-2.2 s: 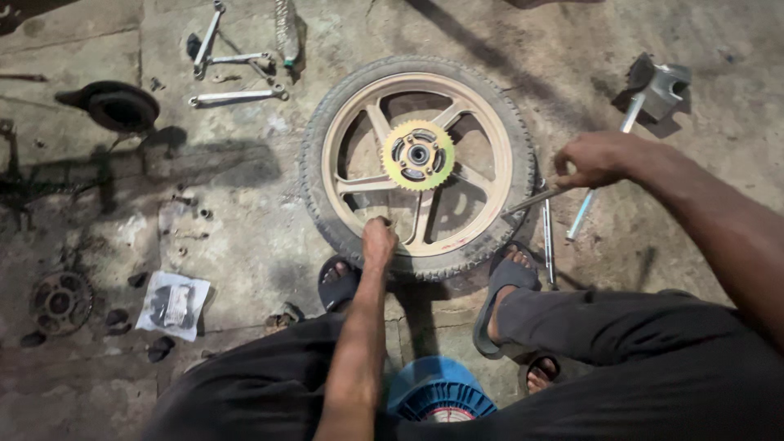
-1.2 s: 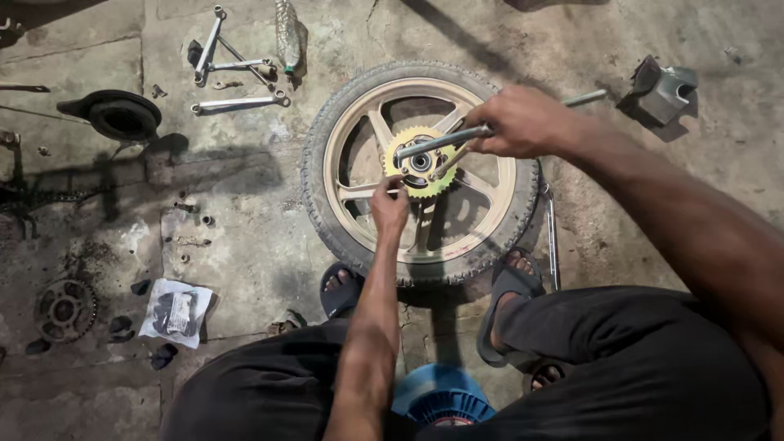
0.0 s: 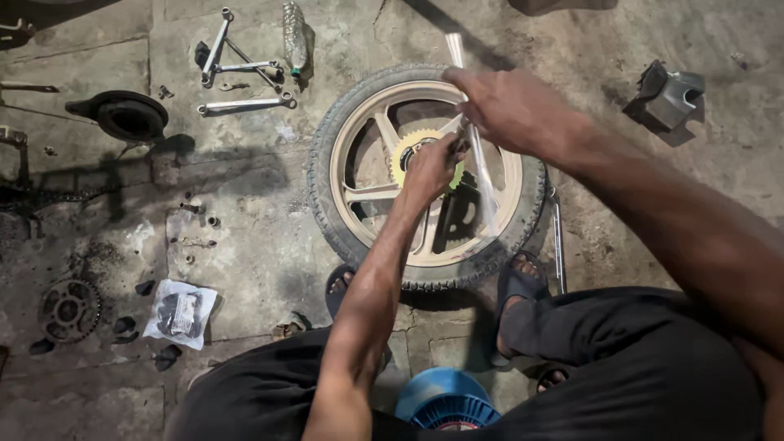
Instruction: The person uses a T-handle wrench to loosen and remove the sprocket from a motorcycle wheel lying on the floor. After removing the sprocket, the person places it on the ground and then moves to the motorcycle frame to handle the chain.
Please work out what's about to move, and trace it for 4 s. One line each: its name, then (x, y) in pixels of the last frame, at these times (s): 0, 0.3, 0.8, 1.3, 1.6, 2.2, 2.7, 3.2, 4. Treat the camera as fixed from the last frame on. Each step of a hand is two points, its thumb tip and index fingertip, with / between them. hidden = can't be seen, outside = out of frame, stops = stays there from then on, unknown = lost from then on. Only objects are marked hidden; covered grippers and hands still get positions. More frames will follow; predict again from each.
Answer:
steel T-handle socket wrench: (470, 120) (473, 130) (466, 130) (470, 127) (446, 117) (453, 122) (453, 118) (438, 130) (451, 117)
left hand: (458, 155)/(460, 140) (461, 161)/(466, 148) (452, 163)/(455, 158) (450, 161)/(453, 160) (443, 156)/(446, 140) (444, 150)/(449, 139) (445, 153)/(445, 150) (439, 157)/(434, 141) (443, 54)/(432, 5)
right hand: (470, 110)/(454, 78) (478, 153)/(481, 125) (454, 118)/(479, 106) (484, 131)/(470, 114) (436, 126)/(478, 127) (460, 119)/(473, 99) (481, 97)/(440, 84) (435, 129)/(449, 116) (441, 101)/(432, 97)

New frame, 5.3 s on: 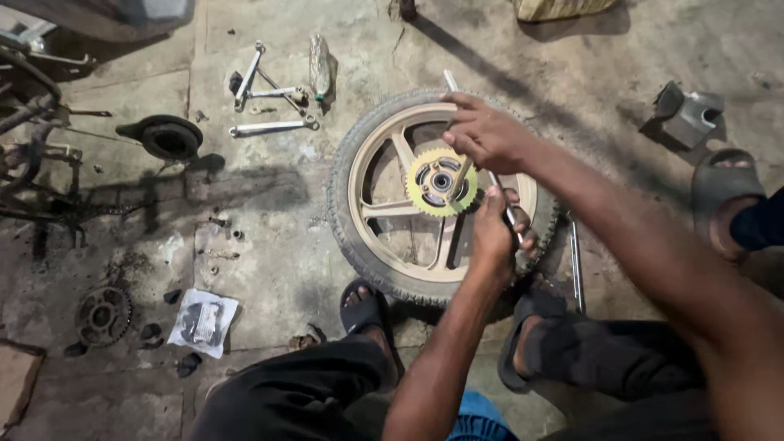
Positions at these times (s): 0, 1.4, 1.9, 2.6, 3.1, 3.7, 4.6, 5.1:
steel T-handle socket wrench: (480, 153) (463, 152) (465, 149) (459, 173) (459, 140) (448, 151) (452, 143) (447, 134)
left hand: (491, 188)/(515, 202) (463, 245)/(461, 223) (444, 198)/(434, 189) (368, 227)/(357, 213) (378, 183)/(359, 163) (346, 215)/(320, 202) (341, 124)/(345, 112) (345, 110)/(364, 111)
right hand: (448, 136)/(459, 149) (447, 165)/(465, 158) (451, 142)/(471, 145) (450, 165)/(468, 175) (468, 148)/(481, 122) (456, 160)/(477, 133) (450, 161)/(490, 156) (440, 147)/(446, 123)

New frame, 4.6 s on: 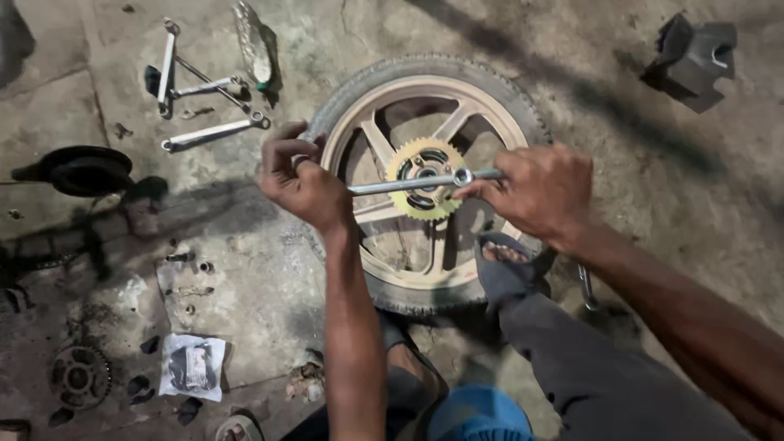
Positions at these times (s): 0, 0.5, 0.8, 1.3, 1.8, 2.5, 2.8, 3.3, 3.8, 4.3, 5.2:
steel T-handle socket wrench: (459, 179) (451, 165) (456, 171) (464, 119) (462, 119) (468, 121) (472, 118) (478, 136) (465, 130) (469, 133) (480, 130)
left hand: (308, 167)/(312, 154) (309, 142)/(334, 139) (324, 178)/(320, 165) (451, 153)/(456, 133) (449, 160)/(451, 134) (453, 161)/(454, 140) (452, 160)/(452, 144) (460, 164)/(459, 152) (451, 161)/(457, 150) (458, 160)/(458, 148) (464, 158)/(463, 151)
right hand: (458, 199)/(504, 182) (445, 185)/(448, 150) (458, 185)/(452, 163) (456, 134)/(456, 110) (459, 140)/(455, 112) (482, 141)/(469, 118) (474, 131)/(484, 112) (465, 108)/(449, 88) (467, 135)/(502, 116) (470, 118)/(501, 115) (474, 122)/(458, 102)

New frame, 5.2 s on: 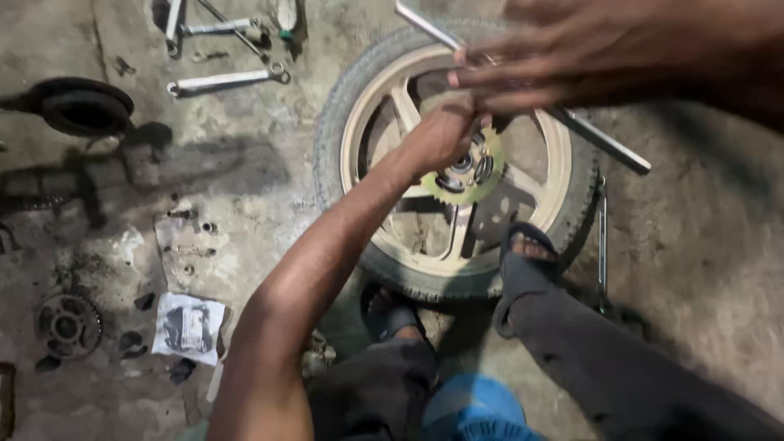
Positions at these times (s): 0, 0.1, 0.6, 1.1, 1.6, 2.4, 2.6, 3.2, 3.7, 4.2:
steel T-handle socket wrench: (512, 86) (509, 79) (513, 82) (492, 82) (480, 73) (458, 89) (455, 89) (516, 87) (537, 129) (537, 137)
left hand: (486, 117)/(484, 109) (486, 120)/(487, 109) (487, 118)/(488, 108) (481, 120)/(481, 114) (371, 67)/(383, 49) outside outside (360, 54)/(409, 18) (496, 167)/(507, 151) (428, 130)/(433, 115)
right hand: (513, 75)/(497, 49) (531, 90)/(492, 72) (512, 71)/(483, 49) (501, 92)/(533, 53) (452, 102)/(499, 57) (524, 143)/(532, 172) (520, 146)/(536, 176) (500, 104)/(518, 101) (514, 140)/(533, 135) (514, 146)/(534, 135)

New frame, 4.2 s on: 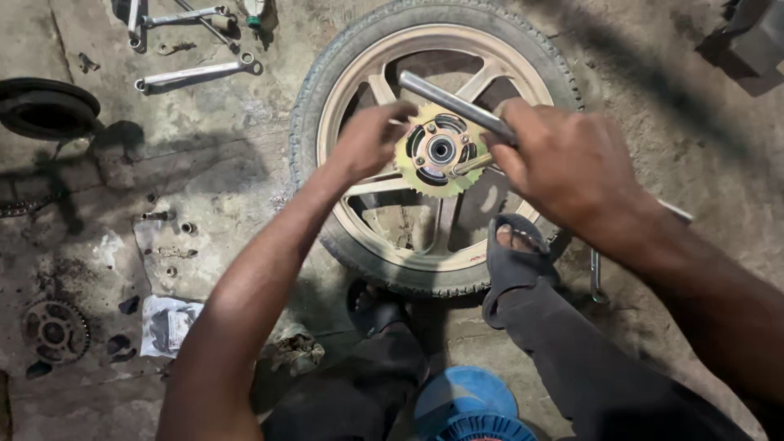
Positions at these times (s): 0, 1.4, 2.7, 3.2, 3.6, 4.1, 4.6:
steel T-handle socket wrench: (517, 140) (471, 69) (462, 24) (426, 29) (441, 34) (445, 88) (435, 115)
left hand: (410, 132)/(415, 116) (392, 101)/(398, 84) (416, 5)/(413, 27) (359, 41)/(362, 48) (319, 33)/(327, 30) (339, 74)/(347, 76) (352, 66)/(352, 59)
right hand: (494, 149)/(514, 138) (457, 113)/(478, 62) unknown

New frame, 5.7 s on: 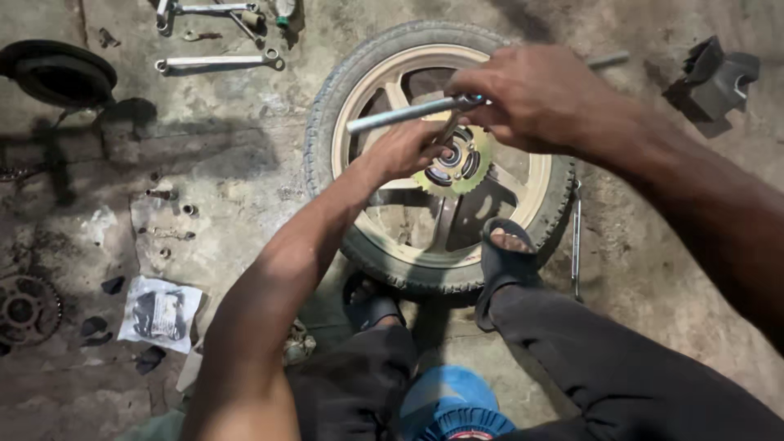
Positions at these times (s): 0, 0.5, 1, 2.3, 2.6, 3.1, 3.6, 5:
steel T-handle socket wrench: (472, 100) (480, 123) (469, 93) (493, 109) (493, 112) (469, 118) (485, 109) (496, 126)
left hand: (447, 155)/(454, 132) (454, 155)/(459, 138) (472, 119)/(462, 113) (481, 142)/(485, 129) (477, 141)/(475, 133) (433, 121)/(443, 120) (405, 99)/(390, 95) (389, 19)/(392, 4)
right hand: (471, 123)/(465, 97) (486, 112)/(477, 108) (498, 96)/(482, 79) (514, 103)/(496, 78) (528, 121)/(498, 80) (451, 149)/(494, 113) (453, 143)/(486, 93) (489, 179)/(478, 142)

